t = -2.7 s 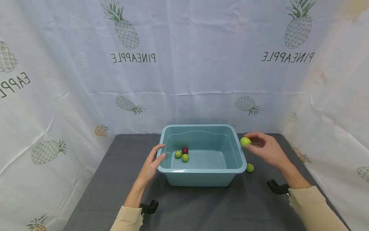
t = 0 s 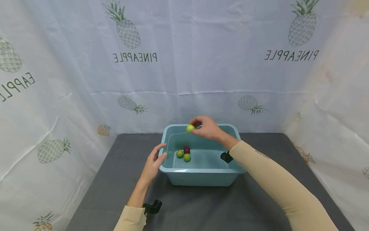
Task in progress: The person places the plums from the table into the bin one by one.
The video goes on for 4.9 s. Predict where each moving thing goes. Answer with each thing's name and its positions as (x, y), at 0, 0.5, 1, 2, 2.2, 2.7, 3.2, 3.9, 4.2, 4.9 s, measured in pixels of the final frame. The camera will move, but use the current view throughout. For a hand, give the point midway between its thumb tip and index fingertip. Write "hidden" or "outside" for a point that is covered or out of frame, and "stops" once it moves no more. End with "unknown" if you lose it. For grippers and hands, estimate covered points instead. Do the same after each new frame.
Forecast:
green plum: (190, 129) (186, 134) (183, 141) (184, 152) stops
right hand: (189, 129) (185, 135) (183, 138) (200, 123) (207, 123) (224, 127) (240, 134) (251, 148) (253, 154) (255, 161)

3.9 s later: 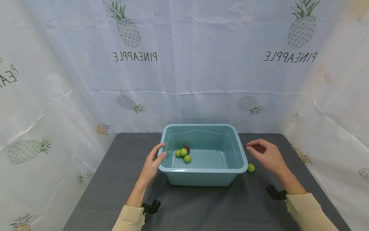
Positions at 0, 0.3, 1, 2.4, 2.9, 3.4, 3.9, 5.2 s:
green plum: (251, 168) (251, 168) (251, 168) (251, 165) (250, 160) (248, 155) (248, 148) (234, 131)
right hand: (250, 149) (252, 154) (253, 161) (251, 165) (249, 161) (248, 156) (248, 148) (234, 131)

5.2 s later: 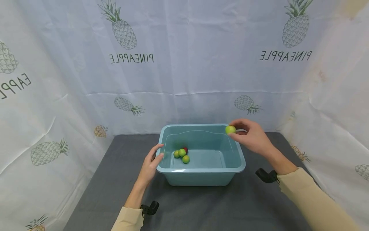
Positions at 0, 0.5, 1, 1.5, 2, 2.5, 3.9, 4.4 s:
green plum: (230, 130) (218, 127) (204, 127) (196, 126) (189, 127) (185, 131) (208, 159) (208, 159)
right hand: (231, 131) (219, 127) (205, 127) (197, 127) (189, 127) (184, 132) (185, 133) (205, 135)

